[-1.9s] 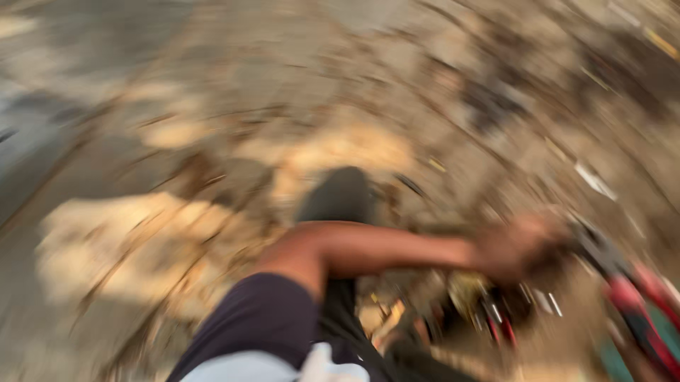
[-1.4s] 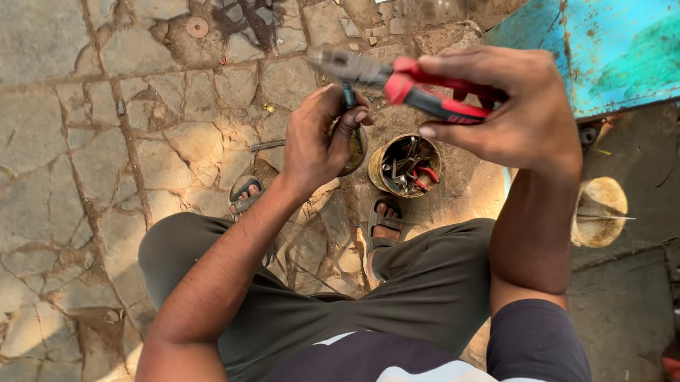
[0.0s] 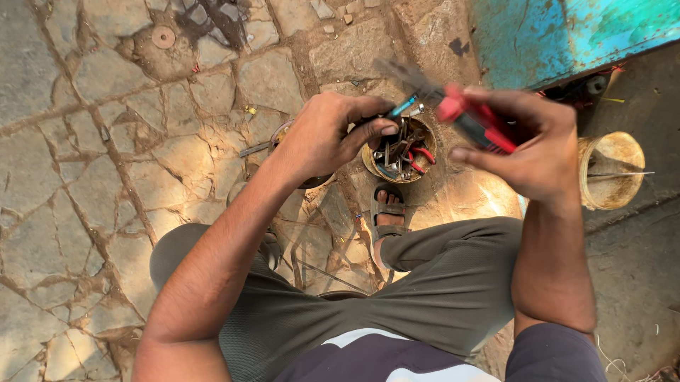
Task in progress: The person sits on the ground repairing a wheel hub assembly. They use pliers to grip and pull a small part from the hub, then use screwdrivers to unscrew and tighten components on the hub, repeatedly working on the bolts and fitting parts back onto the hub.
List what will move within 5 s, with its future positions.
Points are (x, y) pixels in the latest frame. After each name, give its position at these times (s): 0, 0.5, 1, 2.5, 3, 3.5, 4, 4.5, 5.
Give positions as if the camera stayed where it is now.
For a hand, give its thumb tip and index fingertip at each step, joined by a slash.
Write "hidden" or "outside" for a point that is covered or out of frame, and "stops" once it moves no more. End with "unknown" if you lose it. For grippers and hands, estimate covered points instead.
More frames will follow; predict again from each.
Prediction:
red and black combination pliers: (455, 104) (498, 59) (487, 100) (376, 296) (368, 299) (385, 292) (391, 288) (388, 284) (421, 241)
screwdriver with blue-tipped handle: (390, 114) (259, 74) (235, 111) (314, 239) (313, 238) (326, 236) (325, 235) (331, 234) (345, 220)
left hand: (389, 123)/(389, 115) (267, 78)/(278, 82) (264, 118)/(242, 102) (327, 253)/(325, 242) (326, 254)/(324, 243) (337, 247)/(340, 235) (339, 246)/(341, 236) (342, 244)/(343, 236) (361, 235)/(362, 219)
right hand: (458, 147)/(480, 90) (495, 99)/(489, 78) (477, 122)/(491, 92) (411, 280)/(396, 284) (402, 284)/(384, 287) (418, 272)/(400, 277) (421, 265)/(404, 273) (418, 269)/(404, 270) (410, 225)/(418, 209)

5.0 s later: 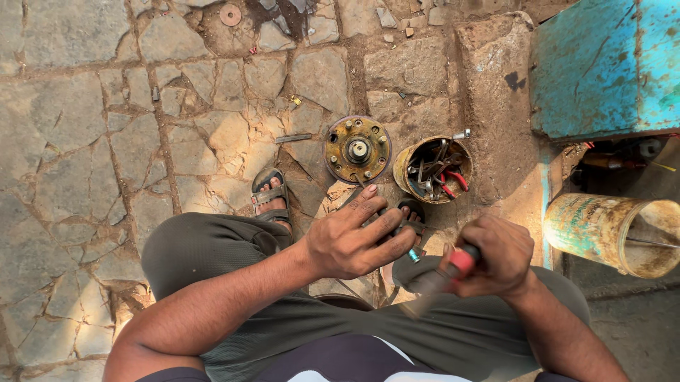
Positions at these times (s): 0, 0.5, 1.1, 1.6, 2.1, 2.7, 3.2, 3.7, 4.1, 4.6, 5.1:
red and black combination pliers: (457, 263) (457, 248) (489, 245) (494, 241) (475, 263) (427, 274) (398, 271) (390, 269) (383, 278) (442, 224) (480, 159)
screwdriver with blue-tipped handle: (390, 225) (402, 217) (412, 214) (407, 222) (404, 229) (379, 228) (364, 228) (355, 218) (347, 217) (377, 227) (380, 117)
left hand: (402, 243)/(409, 229) (411, 242)/(423, 217) (415, 237)/(435, 210) (420, 249)/(431, 231) (411, 247)/(420, 233) (383, 246)/(393, 236) (364, 239)/(376, 226) (358, 231)/(366, 218) (352, 229)/(363, 217) (383, 229)/(393, 215) (395, 132)/(399, 115)
right hand: (447, 245)/(462, 231) (444, 242)/(457, 228) (455, 235)/(470, 220) (458, 233)/(480, 219) (463, 240)/(467, 221) (454, 258)/(427, 245) (421, 252)/(392, 248) (414, 236)/(383, 241) (410, 241)/(378, 242) (422, 234)/(445, 196) (461, 197)/(492, 139)

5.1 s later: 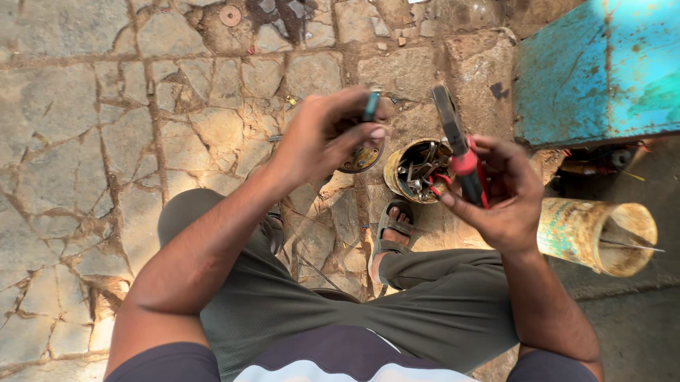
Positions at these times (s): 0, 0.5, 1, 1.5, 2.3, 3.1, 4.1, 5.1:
red and black combination pliers: (463, 162) (336, 98) (339, 77) (373, 67) (422, 70) (453, 138) (483, 122) (472, 168)
screwdriver with blue-tipped handle: (368, 117) (316, 125) (329, 113) (346, 103) (369, 104) (298, 176) (375, 276) (401, 174)
left hand: (382, 132)/(386, 116) (334, 132)/(328, 126) (342, 118)/(339, 114) (357, 113)/(360, 104) (379, 116)/(391, 101) (303, 174)/(295, 169) (358, 272)/(377, 255) (389, 165)/(414, 138)
right hand: (444, 199)/(475, 144) (380, 140)/(350, 65) (377, 116)/(355, 45) (404, 109)/(397, 37) (432, 124)/(437, 52) (445, 167)/(448, 147) (455, 179)/(458, 140) (444, 192)/(502, 146)

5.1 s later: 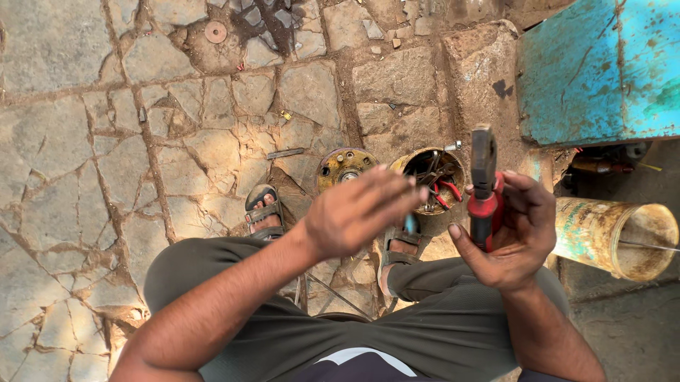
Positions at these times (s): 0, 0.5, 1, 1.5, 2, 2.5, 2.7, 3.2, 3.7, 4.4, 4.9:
red and black combination pliers: (483, 202) (515, 174) (489, 176) (499, 175) (490, 183) (490, 195) (479, 200) (475, 211) (475, 212) (429, 229) (469, 184)
screwdriver with blue-tipped handle: (408, 218) (423, 136) (427, 147) (421, 154) (426, 166) (427, 177) (429, 182) (422, 184) (392, 172) (345, 196) (382, 164)
left hand: (395, 206)/(420, 182) (429, 152)/(444, 117) (424, 166)/(448, 132) (415, 167)/(444, 138) (424, 180)/(444, 159) (426, 189)/(435, 171) (423, 193)/(430, 178) (420, 198)/(431, 181) (375, 172)/(410, 163) (344, 192)/(375, 178) (368, 169)/(393, 150)
right hand: (455, 226)/(515, 179) (477, 208)/(538, 154) (468, 216)/(518, 156) (470, 212)/(528, 156) (470, 220)/(516, 166) (472, 229)/(520, 184) (468, 229)/(513, 185) (469, 238)/(513, 201) (464, 232)/(506, 198) (437, 253)/(458, 218) (446, 225)/(495, 163)

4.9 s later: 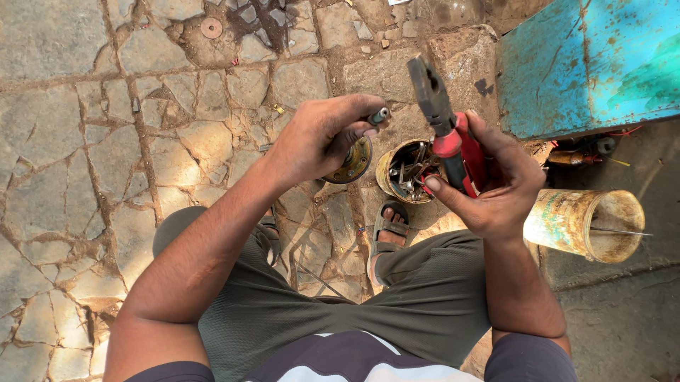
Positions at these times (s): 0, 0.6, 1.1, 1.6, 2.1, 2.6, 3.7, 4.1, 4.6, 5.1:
red and black combination pliers: (449, 140) (421, 136) (425, 135) (421, 136) (422, 139) (449, 134) (450, 150) (465, 115) (463, 59) (468, 60)
screwdriver with blue-tipped handle: (372, 120) (349, 128) (339, 135) (341, 134) (348, 119) (378, 122) (391, 111) (404, 91) (390, 75) (360, 63)
left hand: (360, 128)/(382, 105) (350, 130)/(359, 112) (343, 134)/(353, 119) (337, 137)/(353, 117) (347, 119)/(355, 105) (355, 132)/(390, 105) (375, 119)/(411, 99) (395, 105)/(423, 78) (394, 79)/(407, 58) (365, 60)/(371, 50)
right hand: (431, 179)/(472, 119) (435, 165)/(415, 139) (440, 164)/(422, 136) (434, 167)/(418, 136) (435, 170)/(420, 137) (438, 181)/(458, 126) (434, 186)/(471, 128) (446, 155)/(486, 99) (451, 111)/(470, 47) (453, 110)/(477, 46)

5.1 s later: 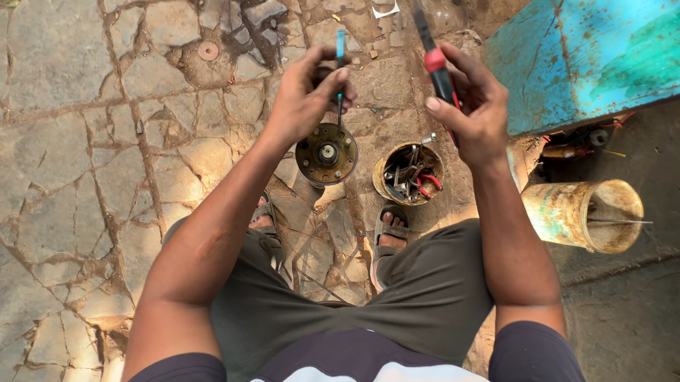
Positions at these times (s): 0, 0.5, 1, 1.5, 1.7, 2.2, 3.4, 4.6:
red and black combination pliers: (436, 62) (424, 126) (434, 117) (456, 132) (450, 130) (460, 163) (417, 184) (429, 164)
screwdriver with blue-tipped handle: (340, 72) (302, 166) (298, 245) (302, 223) (300, 237) (309, 258) (398, 181) hidden
left hand: (343, 69)/(349, 60) (303, 181)/(294, 167) (268, 260)/(284, 239) (281, 234)/(290, 223) (278, 247)/(289, 232) (292, 270)/(295, 258) (388, 197)/(402, 179) (337, 258)/(343, 252)
right hand: (427, 108)/(444, 49) (432, 148)/(418, 133) (447, 137)/(437, 148) (465, 157)/(455, 167) (459, 159)/(449, 167) (470, 164)/(462, 171) (412, 185)/(422, 179) (387, 158)/(388, 154)

